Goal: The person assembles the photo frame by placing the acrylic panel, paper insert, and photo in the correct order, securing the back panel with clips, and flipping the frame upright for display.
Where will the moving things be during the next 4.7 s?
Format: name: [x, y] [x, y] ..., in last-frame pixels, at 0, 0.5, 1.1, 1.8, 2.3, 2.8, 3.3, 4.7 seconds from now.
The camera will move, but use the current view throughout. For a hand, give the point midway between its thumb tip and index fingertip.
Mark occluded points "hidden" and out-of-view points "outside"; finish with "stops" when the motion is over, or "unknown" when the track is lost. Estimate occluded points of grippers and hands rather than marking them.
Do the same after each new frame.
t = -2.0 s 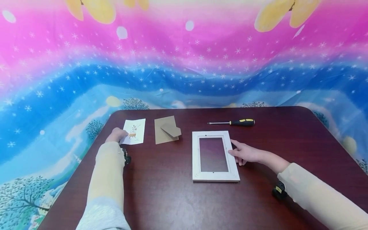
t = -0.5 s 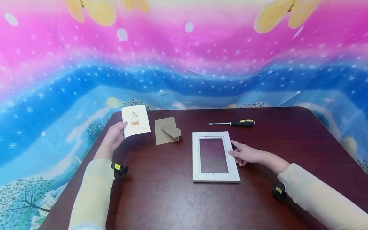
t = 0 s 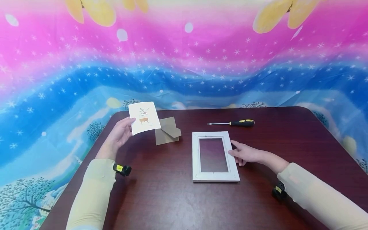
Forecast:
white deer picture card: [144, 118] [158, 122] [176, 131] [190, 140] [192, 153] [199, 155] [207, 154] [208, 160]
left hand: [138, 117] [153, 117] [175, 127] [190, 140] [193, 145] [200, 148] [213, 151] [215, 154]

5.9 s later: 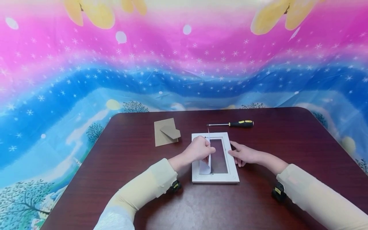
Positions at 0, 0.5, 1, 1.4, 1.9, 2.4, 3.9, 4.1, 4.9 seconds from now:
white deer picture card: [206, 160] [210, 160] [210, 156] [209, 156] [210, 157] [213, 156] stops
left hand: [212, 154] [217, 155] [223, 159] [222, 160] [223, 160] [226, 162] [211, 161] unknown

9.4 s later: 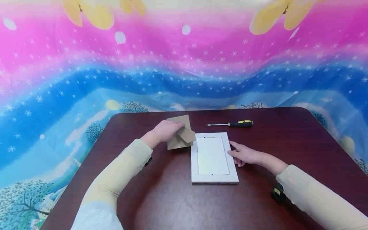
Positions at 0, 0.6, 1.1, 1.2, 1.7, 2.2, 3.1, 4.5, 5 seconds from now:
brown back panel with stand: [179, 132] [192, 137] [199, 142] [200, 143] [205, 149] [211, 154] stops
left hand: [182, 129] [195, 133] [202, 138] [204, 139] [210, 145] [216, 150] [217, 153] [212, 150] [196, 135]

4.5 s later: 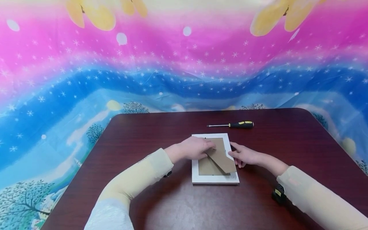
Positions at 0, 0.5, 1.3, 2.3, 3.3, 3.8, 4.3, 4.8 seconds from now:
black and yellow screwdriver: [231, 125] [231, 125] [231, 125] [231, 125] [231, 125] [234, 118] [246, 116] [260, 133]
left hand: [213, 151] [196, 135] [201, 140] stops
right hand: [230, 147] [230, 148] [229, 148] [246, 119] [242, 125] [245, 121] [256, 120] [263, 135]

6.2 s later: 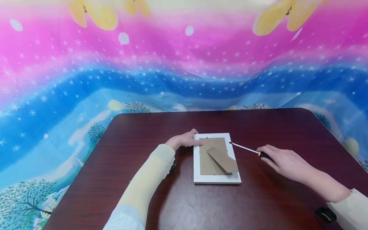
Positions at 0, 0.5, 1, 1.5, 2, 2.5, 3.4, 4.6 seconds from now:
black and yellow screwdriver: [261, 154] [260, 160] [259, 161] stops
right hand: [262, 158] [257, 159] [255, 160] stops

